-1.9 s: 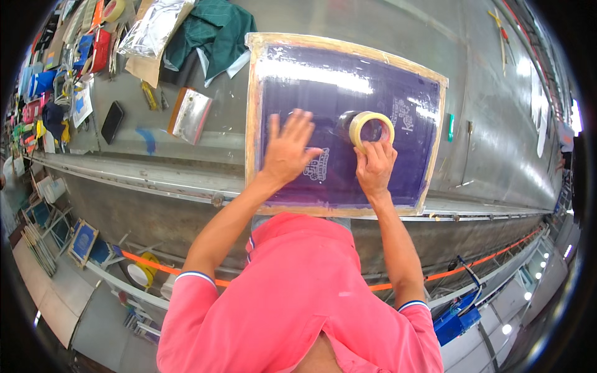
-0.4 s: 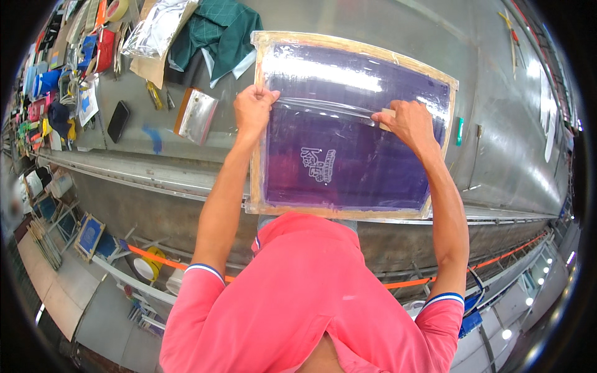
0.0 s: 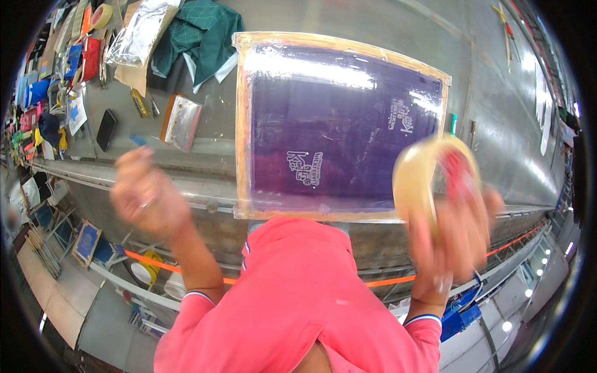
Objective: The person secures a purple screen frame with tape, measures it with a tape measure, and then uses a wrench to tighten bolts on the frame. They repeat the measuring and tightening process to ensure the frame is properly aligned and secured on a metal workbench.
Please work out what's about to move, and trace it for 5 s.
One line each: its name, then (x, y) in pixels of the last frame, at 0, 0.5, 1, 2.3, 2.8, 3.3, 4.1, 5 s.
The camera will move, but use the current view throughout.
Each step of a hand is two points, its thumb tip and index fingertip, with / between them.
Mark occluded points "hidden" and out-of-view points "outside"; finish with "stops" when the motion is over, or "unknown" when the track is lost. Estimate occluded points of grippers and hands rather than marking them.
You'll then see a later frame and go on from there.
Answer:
purple screen printing frame: (342, 129) (342, 129) (342, 129) (342, 129) (342, 129) (342, 129) (342, 129) (337, 140)
roll of clear packing tape: (437, 185) (461, 339) (367, 206) (366, 206) (366, 205) (379, 166) (299, 112) (326, 12)
strip of clear tape: (289, 150) (193, 357) (156, 307) (300, 114) (301, 114) (300, 112) (279, 108) hidden
left hand: (151, 174)/(144, 183) (101, 263)/(101, 251) (117, 246)/(117, 236) (255, 104)/(247, 109) (256, 103)/(249, 108) (258, 102)/(250, 108) (234, 92)/(238, 105) (235, 203)/(237, 205)
right hand: (409, 192)/(428, 183) (414, 331)/(447, 340) (345, 219)/(362, 210) (349, 115)/(353, 118) (355, 213)/(367, 208) (367, 187)/(371, 180) (303, 134)/(300, 130) (317, 104)/(318, 100)

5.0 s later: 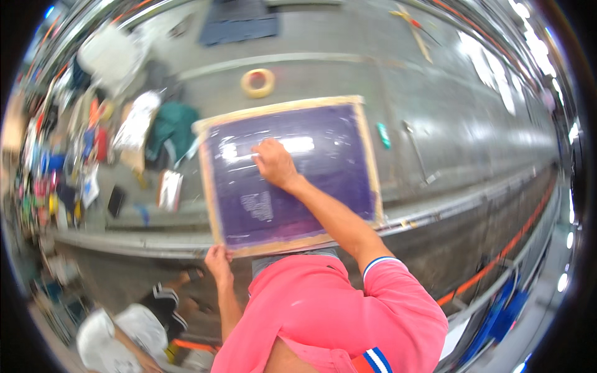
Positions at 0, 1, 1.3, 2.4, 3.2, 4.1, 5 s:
purple screen printing frame: (290, 173) (309, 179) (338, 185) (398, 361) outside outside outside
metal T-handle socket wrench: (418, 155) (411, 165) (449, 200) outside outside outside outside
left hand: (224, 241)/(226, 244) (286, 160)/(274, 153) (350, 147)/(336, 127) (387, 346)/(380, 335) outside outside outside
right hand: (266, 148)/(267, 146) (402, 179)/(403, 177) (425, 212)/(423, 207) outside outside outside outside

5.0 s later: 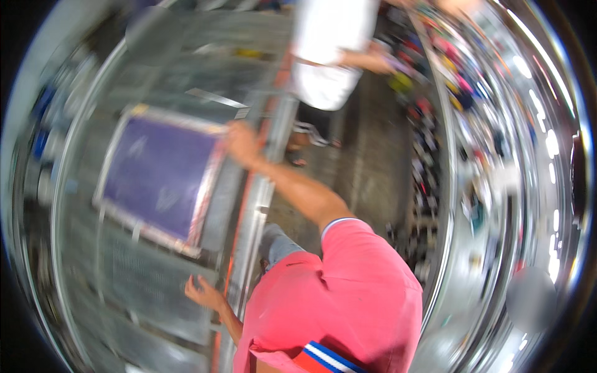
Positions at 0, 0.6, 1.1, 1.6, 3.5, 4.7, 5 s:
yellow and white measuring tape: hidden hidden hidden hidden (450, 139) (355, 240) (322, 226)
left hand: (201, 276)/(193, 276) (258, 248)/(254, 244) (378, 226)/(373, 224) (445, 164)/(441, 164) (391, 166)/(382, 160) (362, 271)/(353, 266) (340, 279)/(335, 272)
right hand: (234, 137)/(233, 131) (344, 241)/(340, 238) (402, 227)/(398, 225) (439, 220)/(437, 219) (473, 133)/(469, 131) (353, 217)/(352, 210) (316, 172)/(313, 152)

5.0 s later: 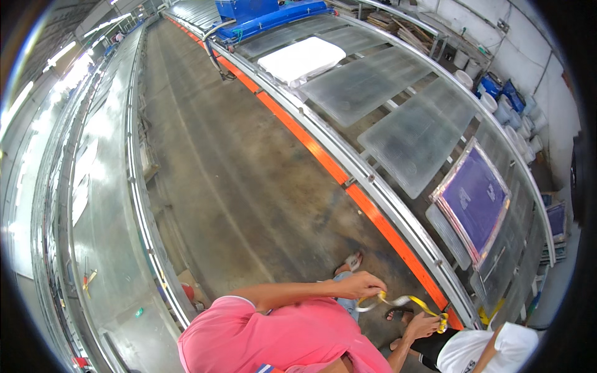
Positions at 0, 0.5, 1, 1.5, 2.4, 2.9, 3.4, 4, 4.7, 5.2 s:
purple screen printing frame: (474, 200) (474, 200) (474, 200) (474, 200) (467, 207) (470, 206) (434, 170) (427, 169) (426, 174) (470, 155)
yellow and white measuring tape: (403, 300) (425, 225) (417, 212) (409, 172) (414, 221) (419, 226) (412, 232) (416, 232) (420, 229) (435, 229)
left hand: (380, 292)/(383, 291) (427, 218)/(435, 220) (421, 185)/(423, 187) (372, 94)/(372, 93) (403, 223)/(402, 226) (413, 234)/(411, 237) (401, 247)/(400, 250) (406, 247)/(407, 251) (415, 252)/(414, 257) (438, 240)/(437, 242)
right hand: (425, 315)/(442, 317) (424, 241)/(425, 239) (424, 227)/(433, 222) (431, 245)/(432, 251) (475, 260)/(482, 270) (491, 260)/(490, 268) (454, 229)/(455, 236) (446, 225)/(447, 232) (444, 234)/(450, 239) (477, 193)/(476, 199)

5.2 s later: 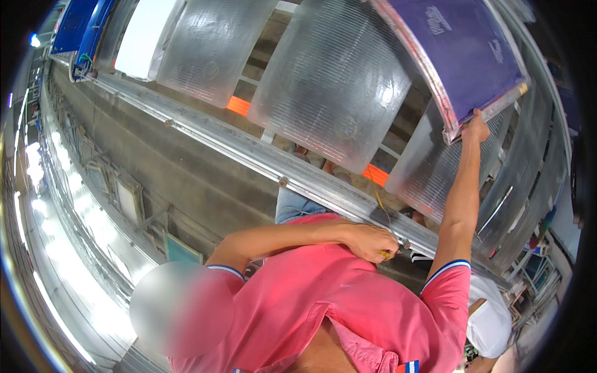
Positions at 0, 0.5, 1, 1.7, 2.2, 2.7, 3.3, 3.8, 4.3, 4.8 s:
yellow and white measuring tape: (385, 233) (358, 155) (374, 166) (351, 126) (345, 122) (345, 120) (345, 118) (347, 119) (370, 134) (370, 131)
left hand: (382, 260)/(383, 258) (388, 184)/(387, 184) (354, 159)/(353, 155) (324, 134)/(330, 121) (344, 149)/(332, 122) (348, 147)/(336, 120) (352, 145)/(335, 118) (348, 137)/(338, 114) unknown
right hand: (474, 109)/(473, 116) (481, 117)/(492, 135) (395, 173)/(392, 177) (362, 143)/(364, 146) (359, 127)/(361, 135) (358, 125)/(363, 133) (358, 124)/(362, 133) (364, 135)/(365, 131) (407, 169)/(397, 153) (405, 163)/(399, 150)

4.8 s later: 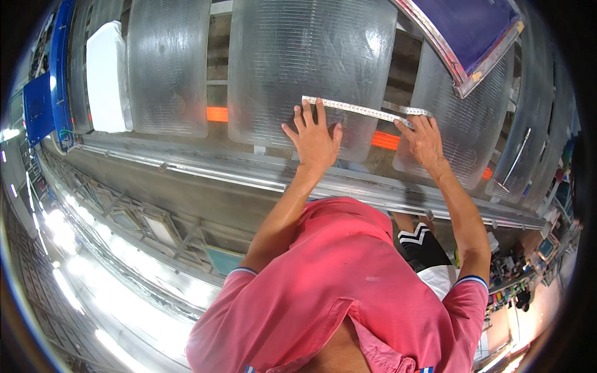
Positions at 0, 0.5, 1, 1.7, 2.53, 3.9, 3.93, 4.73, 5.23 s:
purple screen printing frame: (462, 21) (462, 21) (462, 21) (462, 21) outside (347, 92) (346, 94) (317, 96) (318, 100)
yellow and white measuring tape: (362, 110) (366, 111) (368, 108) (361, 108) (347, 105) hidden hidden hidden hidden
left hand: (338, 126)/(318, 101) (349, 130)/(329, 101) (351, 129)/(320, 103) (371, 140)/(358, 105) (339, 103)/(336, 81) (278, 137)/(261, 119) (278, 137)/(261, 119) (245, 135)/(232, 119) (252, 139)/(236, 124)
right hand: (410, 134)/(399, 121) (419, 137)/(414, 121) (419, 135)/(423, 119) (395, 116)/(405, 114) (503, 57)/(501, 59) (421, 156)/(436, 153) (422, 156)/(437, 154) (398, 154)/(414, 152) (405, 161)/(421, 159)

